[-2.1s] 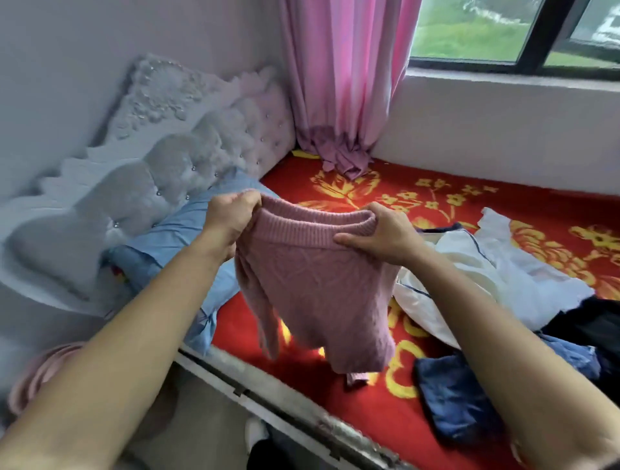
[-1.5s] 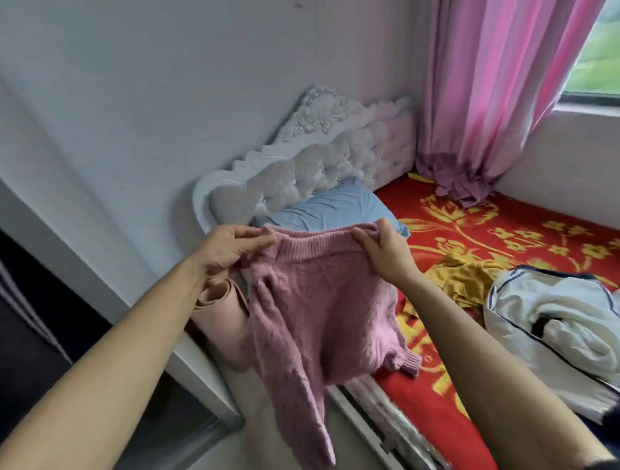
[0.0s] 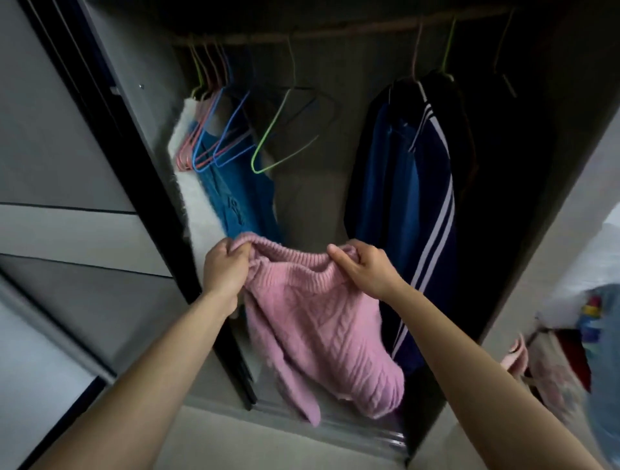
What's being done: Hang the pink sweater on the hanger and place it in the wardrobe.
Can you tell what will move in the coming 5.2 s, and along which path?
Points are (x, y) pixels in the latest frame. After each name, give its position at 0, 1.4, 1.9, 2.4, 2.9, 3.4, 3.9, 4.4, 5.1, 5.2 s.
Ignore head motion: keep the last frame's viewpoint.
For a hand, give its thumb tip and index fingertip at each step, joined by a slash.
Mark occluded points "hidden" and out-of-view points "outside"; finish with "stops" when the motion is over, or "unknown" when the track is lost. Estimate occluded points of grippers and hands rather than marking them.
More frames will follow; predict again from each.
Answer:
pink knit sweater: (320, 325) (241, 281) (255, 316) (256, 356) (274, 346) (281, 343) (287, 309) (278, 292) (277, 311) (279, 316)
green wire hanger: (289, 126) (261, 107) (306, 297) (306, 357) (317, 351) (329, 301) (327, 234) (337, 188) (308, 190) (302, 194)
left hand: (242, 248)/(250, 248) (247, 224)/(241, 229) (268, 261)/(267, 265) (269, 279)/(270, 274) (268, 273)/(274, 277) (306, 244)/(307, 257) (317, 166)/(336, 181) (300, 138)/(309, 157) (281, 154)/(291, 175) (285, 159)/(295, 179)
right hand: (329, 246)/(334, 261) (293, 121)/(292, 138) (325, 293)/(330, 312) (323, 355)/(316, 368) (326, 333)/(323, 354) (331, 260)/(326, 283) (360, 172)/(338, 203) (335, 258)/(358, 234) (380, 251)/(365, 278) (372, 256)/(362, 291)

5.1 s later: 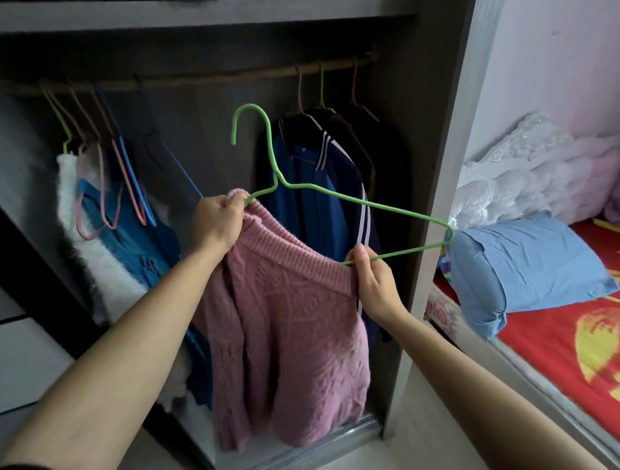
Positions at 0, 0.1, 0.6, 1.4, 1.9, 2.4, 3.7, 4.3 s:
pink knit sweater: (289, 334) (292, 339) (297, 327) (289, 341) (271, 333) (294, 343) (257, 325) (271, 327)
green wire hanger: (286, 213) (284, 218) (269, 235) (283, 247) (297, 261) (295, 266) (269, 271) (286, 262)
left hand: (242, 190)/(249, 208) (247, 193)/(258, 209) (245, 208)/(251, 224) (262, 214)/(261, 238) (279, 227)/(284, 241) (283, 234)/(287, 251) (235, 215)/(246, 216) (271, 229)/(284, 238)
right hand: (358, 245)/(349, 272) (349, 252)/(348, 284) (348, 285)/(349, 292) (374, 258)/(368, 252) (309, 250)/(307, 257) (293, 245)/(296, 260) (262, 258)/(281, 274) (283, 239)/(295, 264)

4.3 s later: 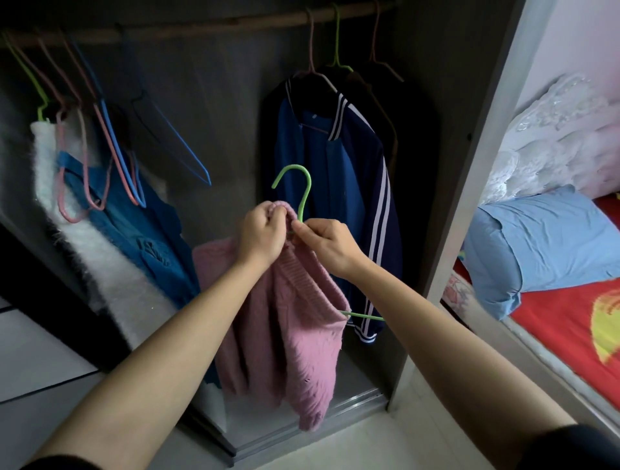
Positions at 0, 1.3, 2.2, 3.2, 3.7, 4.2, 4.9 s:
pink knit sweater: (283, 320) (304, 328) (307, 318) (325, 338) (318, 347) (325, 338) (342, 338)
green wire hanger: (298, 247) (264, 235) (267, 242) (303, 263) (291, 261) (293, 261) (298, 268)
left hand: (282, 209)/(295, 220) (237, 203)/(253, 215) (243, 208)/(253, 220) (289, 223)/(284, 243) (264, 233)/(274, 251) (272, 232)/(288, 245) (291, 233)/(297, 233)
right hand: (295, 221)/(308, 250) (361, 296)/(366, 291) (386, 290)/(383, 261) (339, 276)/(353, 281) (381, 266)/(381, 273) (347, 267)/(355, 268) (358, 223)/(378, 236)

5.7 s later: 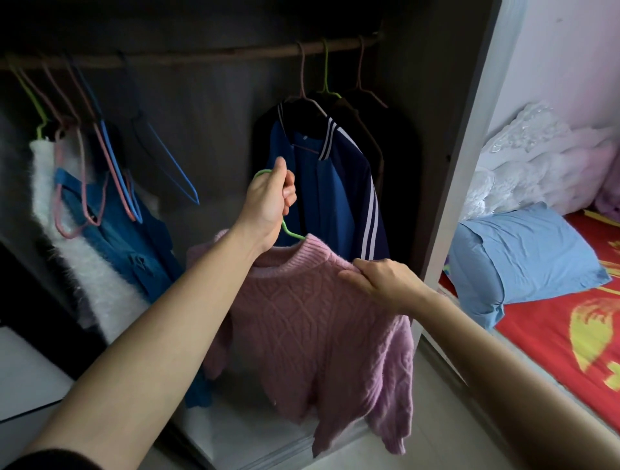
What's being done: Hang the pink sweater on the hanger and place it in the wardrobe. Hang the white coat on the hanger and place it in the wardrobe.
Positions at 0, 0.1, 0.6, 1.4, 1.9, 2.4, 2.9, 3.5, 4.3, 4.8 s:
pink knit sweater: (310, 334) (304, 331) (282, 317) (286, 240) (292, 196) (289, 204) (269, 204) (269, 204) hidden hidden
green wire hanger: (289, 242) (280, 235) (268, 219) (264, 122) (273, 104) (272, 105) (272, 105) hidden hidden hidden
left hand: (278, 159)/(289, 183) (268, 151)/(279, 173) (258, 136)/(282, 150) (241, 137)/(247, 127) (261, 113)/(262, 98) (254, 149)/(252, 137) (331, 329)/(328, 306) outside outside outside
right hand: (343, 271)/(363, 282) (348, 266)/(366, 276) (304, 243)/(315, 253) (271, 138)/(274, 151) (278, 115)/(282, 126) (301, 149)/(310, 130) (387, 338)/(416, 315) outside outside outside

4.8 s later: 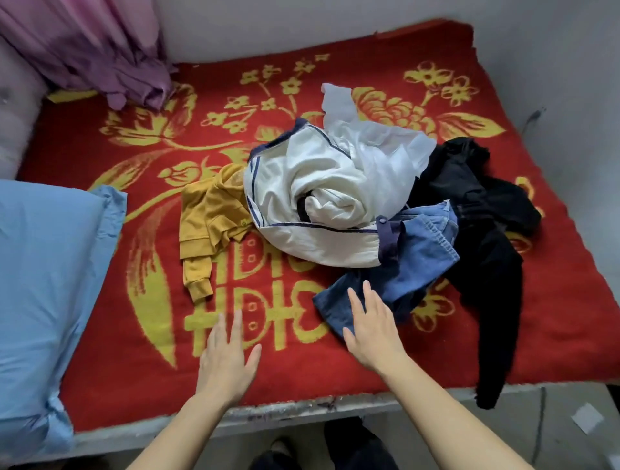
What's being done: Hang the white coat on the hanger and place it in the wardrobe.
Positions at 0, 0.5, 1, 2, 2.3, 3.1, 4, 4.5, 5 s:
white coat with navy trim: (318, 199) (312, 201) (309, 225) (302, 242) (307, 255) (237, 178) (221, 349) (221, 339) (190, 281)
left hand: (258, 340)/(235, 306) (283, 243)/(261, 250) (241, 280)/(241, 274) (254, 225)/(234, 205) (254, 300)/(267, 286) (33, 100)/(35, 61) (210, 468)/(219, 441) (191, 307)/(195, 276) (9, 205)/outside
right hand: (348, 350)/(356, 306) (339, 281)/(337, 265) (285, 274)/(285, 267) (285, 321)/(288, 324) (280, 262)/(291, 258) outside (291, 348)/(295, 345) (190, 310)/(200, 302) (221, 268)/(256, 247)

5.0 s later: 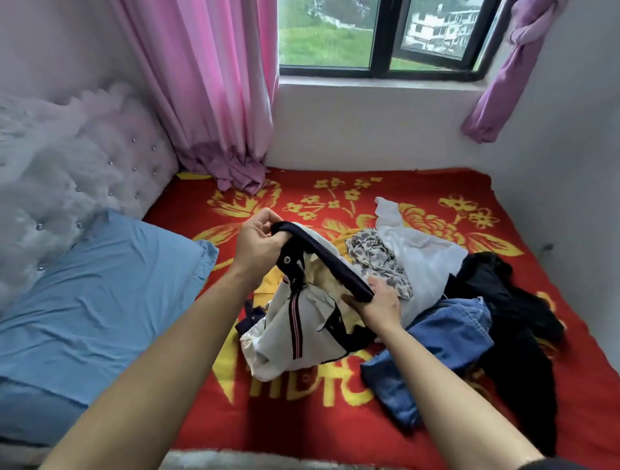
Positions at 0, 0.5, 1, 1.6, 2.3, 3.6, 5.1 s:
white coat with navy trim: (300, 310) (323, 306) (373, 384) outside hidden hidden hidden
left hand: (286, 235)/(283, 232) (276, 299)/(253, 286) (243, 357)/(257, 368) unknown
right hand: (341, 298)/(359, 291) (352, 234)/(368, 241) (356, 309)/(368, 312) outside unknown

